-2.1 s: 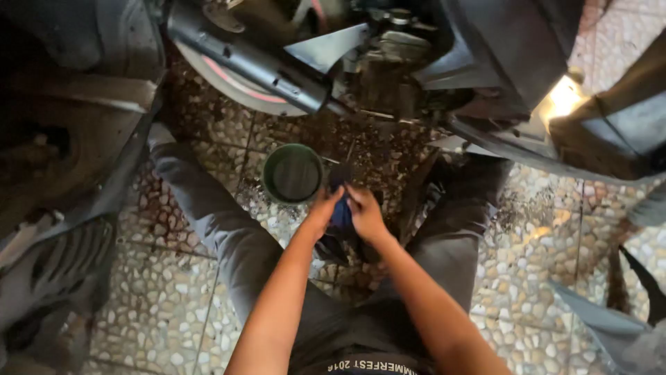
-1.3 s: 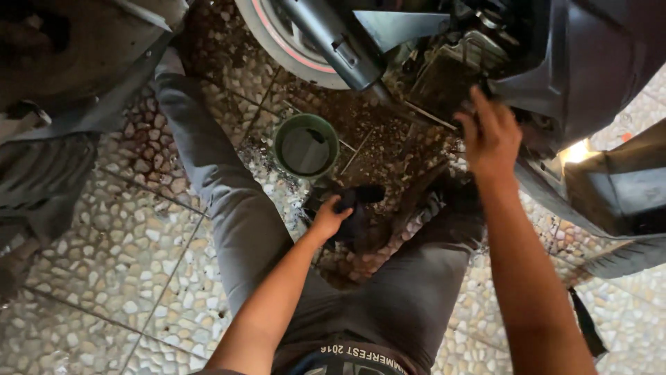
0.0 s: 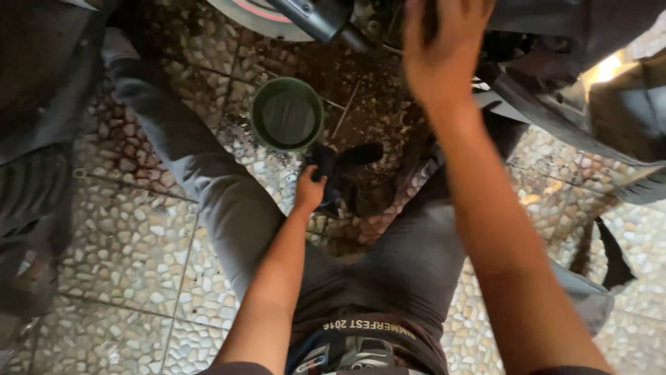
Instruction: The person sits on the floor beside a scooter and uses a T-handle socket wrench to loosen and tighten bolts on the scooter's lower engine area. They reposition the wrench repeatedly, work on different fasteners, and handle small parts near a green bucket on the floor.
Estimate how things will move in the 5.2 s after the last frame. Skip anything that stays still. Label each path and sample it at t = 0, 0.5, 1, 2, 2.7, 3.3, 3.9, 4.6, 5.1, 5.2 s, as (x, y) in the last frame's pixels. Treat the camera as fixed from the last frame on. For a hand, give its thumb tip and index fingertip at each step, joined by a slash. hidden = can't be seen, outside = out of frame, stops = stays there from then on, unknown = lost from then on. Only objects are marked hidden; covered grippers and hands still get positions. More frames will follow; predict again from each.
metal T-handle socket wrench: (331, 103) (331, 103) (331, 103) (339, 138) (401, 170) (390, 189) (372, 159) (379, 145) stops
dark blue rag: (331, 177) (329, 179) (331, 175) (322, 180) (355, 209) stops
left hand: (326, 175)/(318, 165) (323, 170)/(316, 162) (314, 166)/(305, 152) (316, 168)/(318, 164) (410, 170)/(418, 163) (420, 203)/(424, 178) (379, 114)/(380, 105) (388, 80)/(387, 88) (396, 90)/(389, 87) (403, 103)/(395, 86)
right hand: (423, 29)/(427, 15) (459, 84)/(458, 84) (359, 145)/(356, 141) (343, 149)/(350, 155) (366, 184)/(374, 167) (374, 185)/(375, 174) (359, 196)/(359, 202) (383, 167)/(364, 180) (385, 162)/(372, 170) (384, 162)/(370, 171)

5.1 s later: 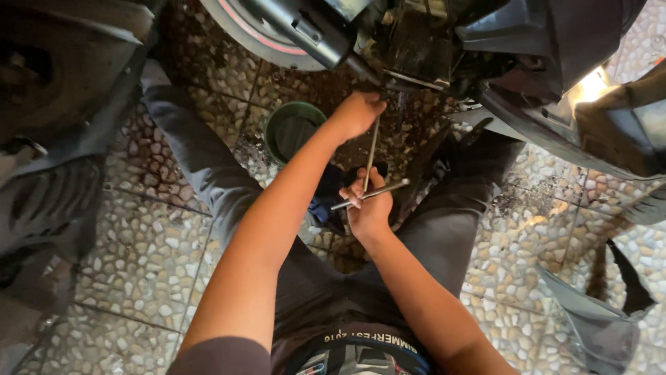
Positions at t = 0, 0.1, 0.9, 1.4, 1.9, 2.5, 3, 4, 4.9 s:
metal T-handle socket wrench: (371, 156) (372, 152) (370, 145) (354, 141) (350, 144) (363, 148) (356, 152) (350, 138) (352, 141)
left hand: (385, 105)/(380, 103) (390, 113)/(384, 101) (420, 189)/(405, 195) (339, 143)/(332, 165) (282, 149)/(289, 157) (356, 197)/(329, 191) (353, 184)/(362, 195) (343, 194)/(355, 176) (364, 209)/(368, 180)
right hand: (375, 168)/(362, 176) (374, 168)/(360, 176) (377, 175)/(356, 180) (335, 181)/(326, 176) (327, 188)/(349, 198) (372, 126)/(355, 130) (377, 91)/(367, 94) (370, 76)/(364, 79) (374, 77)/(365, 83)

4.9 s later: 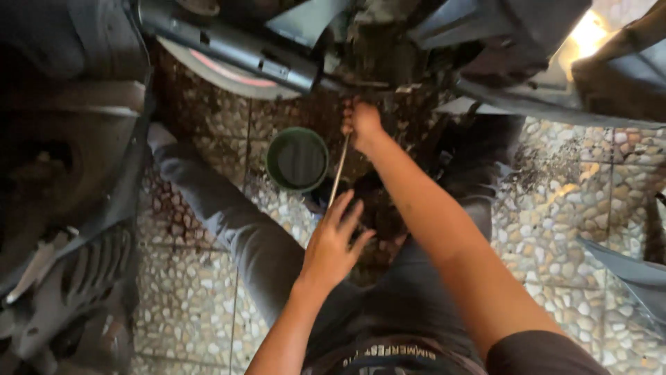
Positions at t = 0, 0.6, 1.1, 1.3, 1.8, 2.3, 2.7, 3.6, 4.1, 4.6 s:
metal T-handle socket wrench: (341, 165) (344, 174) (343, 179) (361, 187) (366, 188) (365, 187) (357, 185) (336, 174) (360, 172) (341, 161)
left hand: (360, 231)/(357, 204) (331, 225)/(339, 216) (329, 226)/(339, 222) (333, 217)/(336, 206) (341, 236)/(335, 226) (361, 240)/(346, 205) (341, 234)/(335, 234) (332, 213)/(332, 196) (381, 238)/(376, 223) (339, 193)/(357, 200)
right hand: (354, 96)/(346, 104) (355, 113)/(346, 122) (357, 112)/(352, 122) (361, 116)/(353, 122) (363, 112)/(358, 118) (357, 121)/(354, 124) (353, 113)/(349, 117) (349, 112)/(347, 116) (364, 106)/(358, 105) (357, 103)/(356, 103)

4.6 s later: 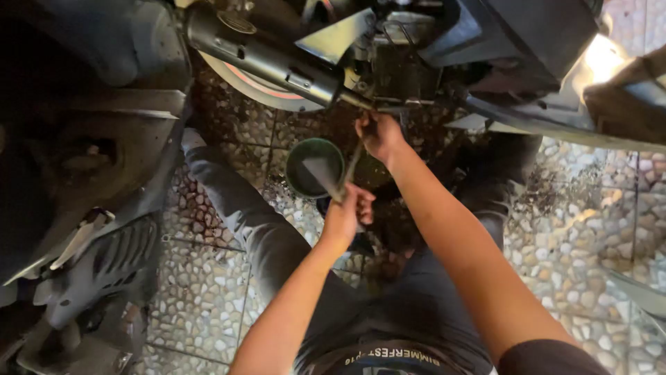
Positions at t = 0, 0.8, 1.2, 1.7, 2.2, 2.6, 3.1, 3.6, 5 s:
metal T-handle socket wrench: (352, 165) (350, 166) (337, 168) (344, 169) (365, 182) (352, 182) (360, 221) (328, 192) (325, 201)
left hand: (346, 192)/(364, 199) (345, 202)/(352, 195) (306, 178)/(326, 185) (330, 183)/(335, 203) (374, 209)/(362, 209) (346, 191)/(352, 185) (374, 220)/(353, 220) (303, 214)/(315, 224) (309, 234)/(326, 241)
right hand: (371, 112)/(370, 112) (362, 111)/(359, 116) (370, 146)/(346, 149) (373, 198)/(366, 204) (350, 225)/(354, 223) (353, 235)/(355, 230) (355, 212)/(357, 221) (361, 185)/(357, 190) (348, 149)/(342, 141)

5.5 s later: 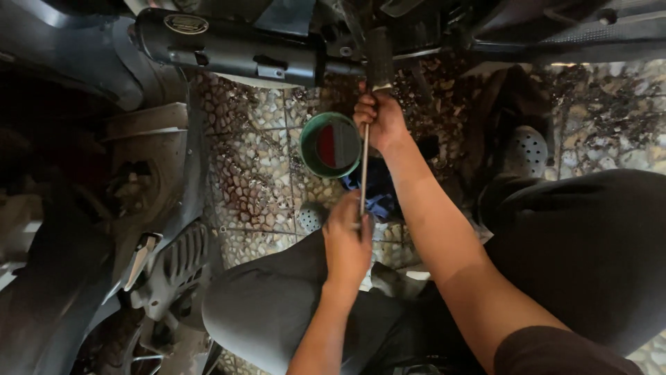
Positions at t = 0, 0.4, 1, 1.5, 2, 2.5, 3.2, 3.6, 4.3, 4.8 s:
metal T-handle socket wrench: (364, 167) (354, 158) (364, 168) (371, 172) (380, 175) (382, 170) (384, 171) (363, 171) (354, 174) (357, 175)
left hand: (368, 221)/(351, 191) (367, 222)/(373, 211) (341, 228)/(328, 221) (381, 232)/(385, 226) (397, 241)/(393, 225) (359, 216)/(359, 208) (390, 234)/(379, 228) (353, 235)/(384, 228) (343, 226)/(333, 212) (365, 238)/(344, 200)
right hand: (372, 89)/(362, 85) (374, 86)/(366, 83) (377, 89)/(368, 81) (387, 92)/(378, 87) (391, 94)/(382, 94) (390, 88)/(384, 96) (386, 94)/(386, 105) (380, 96)/(375, 96) (379, 88)/(373, 94) (381, 86)/(375, 90)

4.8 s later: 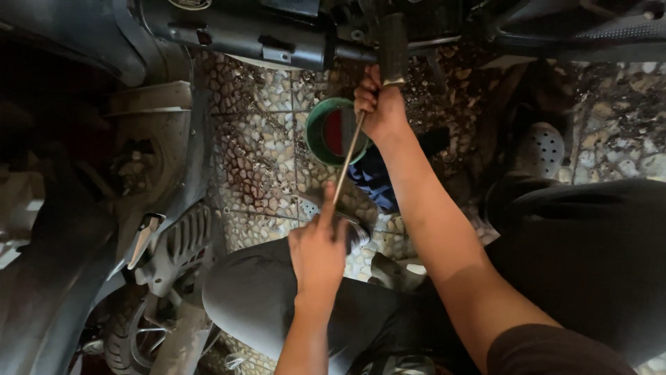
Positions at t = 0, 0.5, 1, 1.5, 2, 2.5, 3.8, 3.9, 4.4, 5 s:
metal T-handle socket wrench: (348, 158) (344, 155) (348, 156) (351, 155) (358, 162) (354, 161) (352, 143) (354, 152) (359, 144) (367, 147)
left hand: (352, 222)/(331, 183) (335, 204)/(340, 205) (335, 235)/(346, 198) (344, 214)/(343, 215) (369, 246)/(370, 232) (367, 228)/(345, 203) (359, 209)/(341, 179) (353, 210)/(335, 169) (352, 193)/(382, 183) (355, 218)/(351, 172)
right hand: (377, 65)/(370, 70) (371, 67)/(365, 71) (369, 64)/(357, 65) (364, 72)/(350, 70) (368, 68)/(352, 68) (370, 71)/(358, 75) (386, 70)/(375, 81) (387, 69)/(378, 81) (383, 68)/(373, 74) (391, 66)/(383, 69)

